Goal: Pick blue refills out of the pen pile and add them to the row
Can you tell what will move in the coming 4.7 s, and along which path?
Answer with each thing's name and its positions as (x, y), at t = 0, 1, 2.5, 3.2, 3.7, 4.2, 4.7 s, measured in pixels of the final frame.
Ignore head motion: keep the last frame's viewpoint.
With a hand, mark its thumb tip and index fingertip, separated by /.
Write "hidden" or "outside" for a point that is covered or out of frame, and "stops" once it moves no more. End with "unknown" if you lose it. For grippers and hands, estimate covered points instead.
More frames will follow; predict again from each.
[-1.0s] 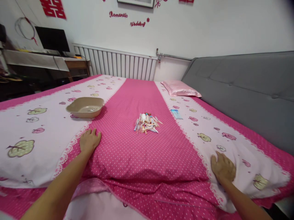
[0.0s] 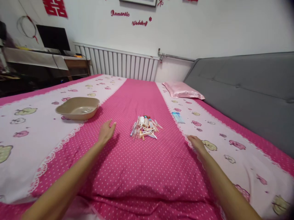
left hand: (115, 123)/(112, 120) (142, 126)/(142, 124) (142, 124)/(141, 120) (142, 122)/(140, 124) (147, 122)/(145, 119) (144, 120)/(142, 121) (140, 120)/(138, 122)
right hand: (187, 135)/(187, 135) (142, 116)/(141, 119) (153, 121)/(152, 119) (151, 123)/(150, 121) (150, 122)/(149, 119) (156, 121)/(153, 119) (154, 119)/(152, 116)

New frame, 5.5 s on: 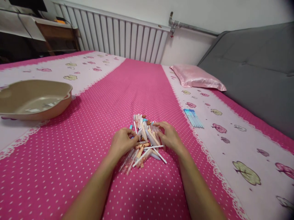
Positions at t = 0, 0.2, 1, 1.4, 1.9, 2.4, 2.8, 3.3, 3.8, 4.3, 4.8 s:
translucent lavender pen barrel: hidden hidden (149, 135) (149, 135) (149, 130) (149, 127) (140, 127) (137, 124) (134, 123) (138, 130) (139, 131)
thin white pen refill: (154, 147) (154, 147) (154, 147) (154, 147) (154, 147) (154, 147) (154, 147) (154, 145) (163, 125) (167, 121) (166, 122)
left hand: (137, 137)/(136, 140) (136, 134)/(134, 137) (134, 132)/(130, 137) (135, 133)/(131, 137) (136, 132)/(133, 138) (147, 134)/(144, 129) (144, 132)/(142, 129) (138, 130)/(138, 129) (133, 129)/(136, 128) (136, 134)/(139, 131) (137, 134)/(140, 131)
right hand: (159, 132)/(153, 125) (158, 130)/(152, 125) (157, 137)/(153, 130) (153, 134)/(148, 129) (151, 134)/(149, 131) (150, 128)/(151, 124) (154, 138)/(150, 132) (159, 145)/(155, 146) (169, 124)/(165, 122) (172, 119)/(171, 119) (171, 119)/(169, 119)

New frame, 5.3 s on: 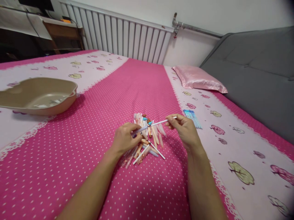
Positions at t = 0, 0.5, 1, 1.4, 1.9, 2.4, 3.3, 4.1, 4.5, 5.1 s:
translucent lavender pen barrel: (141, 130) (142, 131) (142, 131) (140, 128) (121, 124) (124, 126) (142, 128) stops
thin white pen refill: (161, 122) (157, 123) (153, 125) (146, 123) (124, 119) (128, 121) (146, 124) hidden hidden hidden
blue-tipped pen tube: (131, 126) (131, 126) (131, 126) (131, 126) (131, 126) (131, 126) (157, 117) (155, 118) (151, 120) (150, 121)
left hand: (138, 133)/(142, 130) (140, 135)/(142, 134) (140, 136)/(143, 134) (137, 133)/(142, 130) (128, 129)/(124, 134) (130, 131)/(126, 136) (144, 129)/(141, 138) stops
right hand: (168, 117)/(166, 119) (168, 114)/(161, 120) (161, 117)/(154, 121) (148, 124)/(144, 113) (149, 123)/(149, 115) (148, 125)/(148, 116) (155, 117)/(155, 119) (152, 119)/(150, 119) (148, 122)/(145, 119) (145, 126)/(144, 123)

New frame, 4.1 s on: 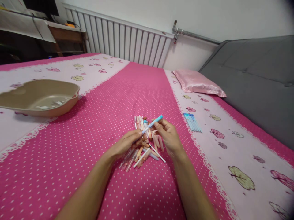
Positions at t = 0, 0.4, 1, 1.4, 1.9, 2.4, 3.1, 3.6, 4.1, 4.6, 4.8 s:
blue-tipped pen tube: (156, 121) (152, 123) (151, 124) (152, 124) (152, 123) (152, 124) stops
left hand: (146, 133)/(144, 141) (145, 132)/(142, 141) (144, 132)/(142, 140) (144, 134)/(145, 140) (145, 137)/(143, 143) (145, 136)/(147, 141) (146, 138)/(147, 146) (146, 138)/(149, 141) (146, 138)/(149, 142) (147, 139)/(149, 144) (149, 141)/(148, 143)
right hand: (154, 122)/(151, 122) (149, 125)/(147, 122) (147, 129)/(146, 126) (146, 130)/(146, 131) (145, 130)/(147, 131) (149, 132)/(148, 118) (146, 131)/(147, 122) (148, 132)/(146, 119) (148, 130)/(146, 120) (146, 135)/(144, 121) (144, 135)/(144, 123)

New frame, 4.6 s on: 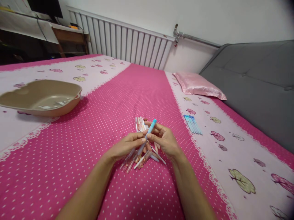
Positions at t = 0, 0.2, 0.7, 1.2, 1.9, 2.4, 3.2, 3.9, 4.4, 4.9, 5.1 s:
translucent lavender pen barrel: (146, 137) (145, 137) (144, 138) (133, 125) (138, 127) (139, 129) (146, 137) (146, 138) (146, 138) (139, 128) (136, 126)
blue-tipped pen tube: (152, 126) (152, 127) (150, 127) (134, 115) (140, 117) (142, 118) (153, 127) (153, 129) (153, 129) (141, 117) (136, 114)
small blue pen end cap: hidden hidden hidden hidden (152, 128) (153, 129) (162, 120) (158, 122) (158, 122) (143, 108) (136, 106)
left hand: (148, 140)/(150, 146) (150, 142)/(148, 144) (151, 145)/(143, 142) (140, 127)/(137, 129) (145, 131)/(141, 131) (146, 132)/(143, 132) (152, 143)/(148, 144) (151, 144)/(149, 144) (151, 145)/(146, 144) (145, 133)/(139, 133) (142, 131)/(136, 131)
right hand: (147, 137)/(145, 123) (145, 136)/(145, 124) (144, 137)/(144, 124) (154, 129)/(151, 123) (154, 132)/(150, 129) (155, 131)/(150, 130) (163, 120)/(163, 118) (158, 122)/(159, 121) (157, 122)/(159, 122) (145, 133)/(148, 129) (136, 144)/(138, 137)

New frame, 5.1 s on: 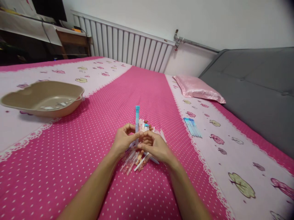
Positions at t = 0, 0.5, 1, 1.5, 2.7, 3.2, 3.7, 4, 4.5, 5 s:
translucent lavender pen barrel: (137, 128) (137, 128) (137, 131) (138, 131) (208, 129) (201, 129) (199, 128) stops
blue-tipped pen tube: (137, 116) (135, 116) (134, 115) (133, 114) (208, 119) (199, 122) (197, 122) stops
small blue pen end cap: (138, 108) (134, 108) (133, 107) (131, 106) (209, 113) (199, 117) (195, 118) stops
left hand: (143, 133)/(137, 133) (144, 132)/(137, 130) (142, 127)/(137, 127) (142, 127)/(138, 126) (137, 124)/(133, 124) (136, 124)/(132, 124) (137, 124)/(132, 124) (137, 124)/(132, 124) (137, 124)/(132, 124) (134, 123)/(131, 122)
right hand: (137, 146)/(139, 139) (136, 144)/(139, 140) (136, 142)/(139, 138) (138, 140)/(141, 138) (207, 135)/(207, 135) (203, 133)/(205, 134) unknown

